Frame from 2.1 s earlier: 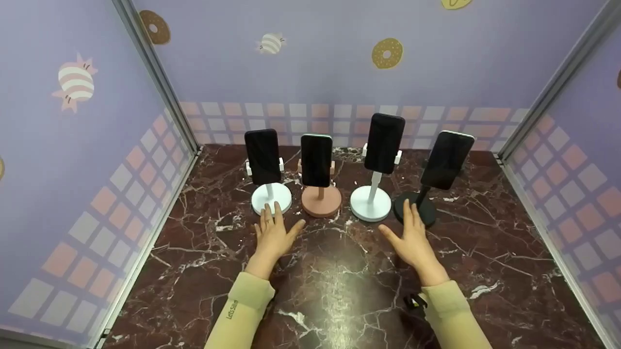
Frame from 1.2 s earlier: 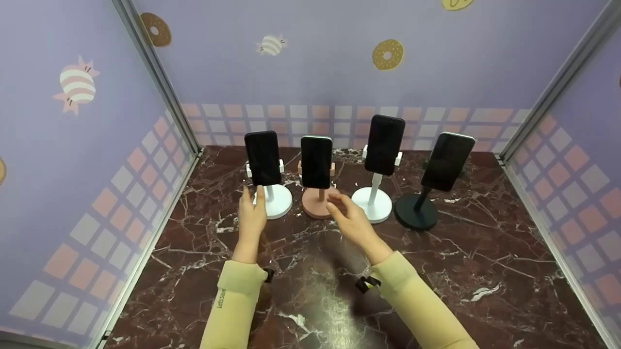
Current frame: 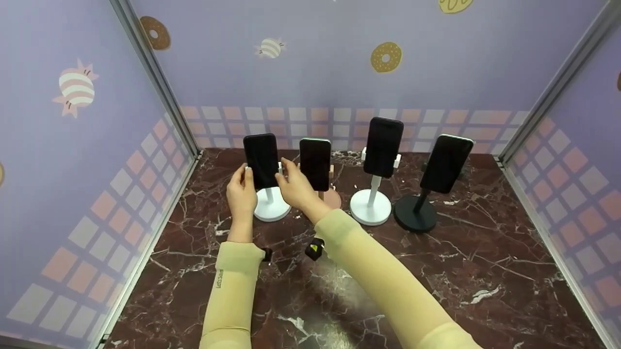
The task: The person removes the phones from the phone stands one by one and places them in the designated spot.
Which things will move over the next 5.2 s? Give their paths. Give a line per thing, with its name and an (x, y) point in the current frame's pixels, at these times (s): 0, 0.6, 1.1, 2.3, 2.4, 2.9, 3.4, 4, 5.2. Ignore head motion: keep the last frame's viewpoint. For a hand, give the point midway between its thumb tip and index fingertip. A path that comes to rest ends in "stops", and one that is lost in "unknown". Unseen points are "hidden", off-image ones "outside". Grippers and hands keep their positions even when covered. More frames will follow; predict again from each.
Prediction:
white phone stand: (269, 194) (269, 194) (270, 195) (274, 215) (276, 217) (310, 231) (341, 232) (347, 238) (347, 239)
black smartphone: (262, 160) (261, 160) (261, 163) (261, 176) (263, 178) (307, 190) (346, 196) (357, 203) (360, 208)
left hand: (244, 162) (245, 165) (245, 166) (244, 180) (247, 183) (288, 194) (325, 199) (336, 205) (339, 211)
right hand: (276, 162) (277, 162) (275, 164) (275, 178) (279, 180) (321, 195) (359, 201) (368, 207) (371, 212)

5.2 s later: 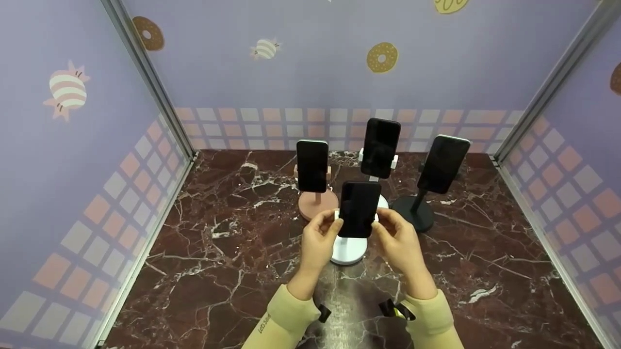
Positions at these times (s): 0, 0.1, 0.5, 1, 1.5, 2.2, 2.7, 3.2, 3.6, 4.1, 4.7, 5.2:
right hand: (369, 213) (370, 211) (367, 187) (336, 186) (337, 185) (340, 184) stops

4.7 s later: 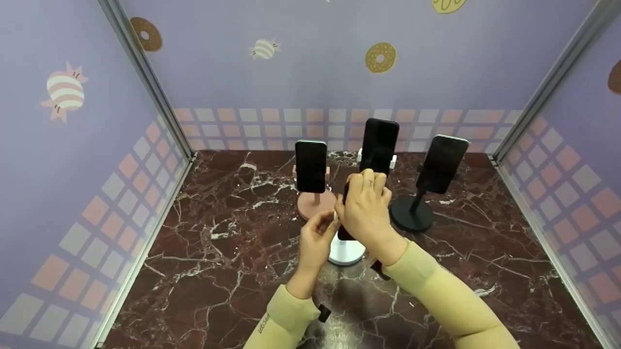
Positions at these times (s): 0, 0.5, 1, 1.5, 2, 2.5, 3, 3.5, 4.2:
black smartphone: (359, 210) (360, 210) (360, 211) (361, 211) (362, 212) (362, 212) (360, 212) (360, 207) (364, 199)
right hand: (343, 185) (343, 185) (343, 185) (344, 186) (344, 186) (344, 186) (341, 185) (343, 182) (349, 173)

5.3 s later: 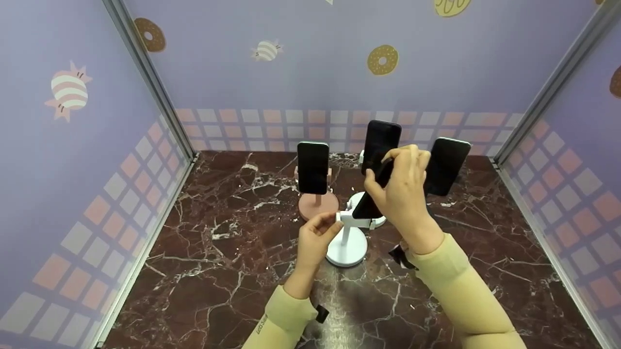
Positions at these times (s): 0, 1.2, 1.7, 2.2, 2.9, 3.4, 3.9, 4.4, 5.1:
white phone stand: (346, 236) (346, 236) (347, 236) (347, 235) (333, 234) (291, 227) (263, 208) (257, 202) (253, 194)
black smartphone: (380, 190) (414, 203) (406, 231) (404, 250) (404, 260) (402, 273) (392, 275) stops
left hand: (337, 214) (338, 215) (344, 211) (345, 212) (327, 211) (283, 203) (255, 189) (248, 182) (245, 175)
right hand: (376, 161) (415, 175) (400, 203) (396, 220) (392, 232) (387, 243) (377, 249) (372, 247) (372, 245)

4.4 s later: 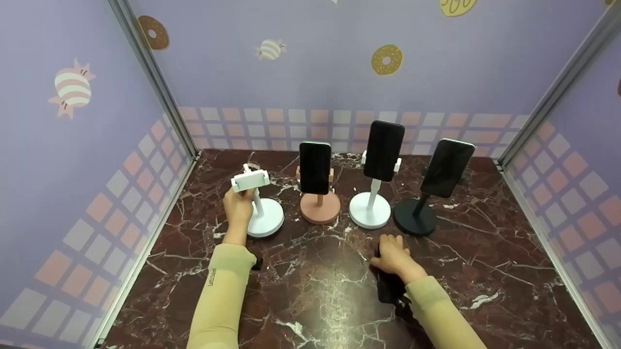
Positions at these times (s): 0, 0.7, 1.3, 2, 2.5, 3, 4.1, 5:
left hand: (250, 182) (247, 174) (253, 178) (253, 179) (253, 179) (253, 179) (254, 180) (271, 194)
right hand: (373, 248) (373, 246) (373, 244) (373, 244) (373, 244) (373, 245) (372, 244) (360, 222)

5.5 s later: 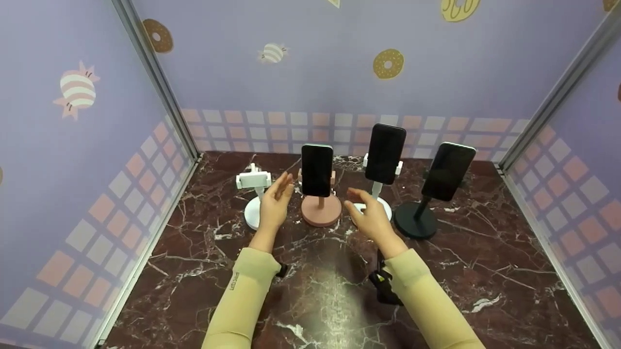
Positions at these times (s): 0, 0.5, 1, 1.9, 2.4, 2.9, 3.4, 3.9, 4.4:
pink phone stand: (321, 202) (321, 202) (321, 201) (322, 202) (322, 203) (327, 215) (338, 237) (343, 250) (344, 251)
smartphone with mint-green edge: (316, 171) (316, 171) (316, 170) (317, 171) (320, 172) (329, 181) (344, 202) (352, 220) (353, 222)
left hand: (286, 176) (294, 168) (298, 168) (300, 168) (303, 170) (311, 181) (325, 201) (331, 219) (330, 221)
right hand: (344, 192) (337, 174) (330, 170) (327, 171) (330, 172) (340, 183) (355, 203) (363, 221) (364, 222)

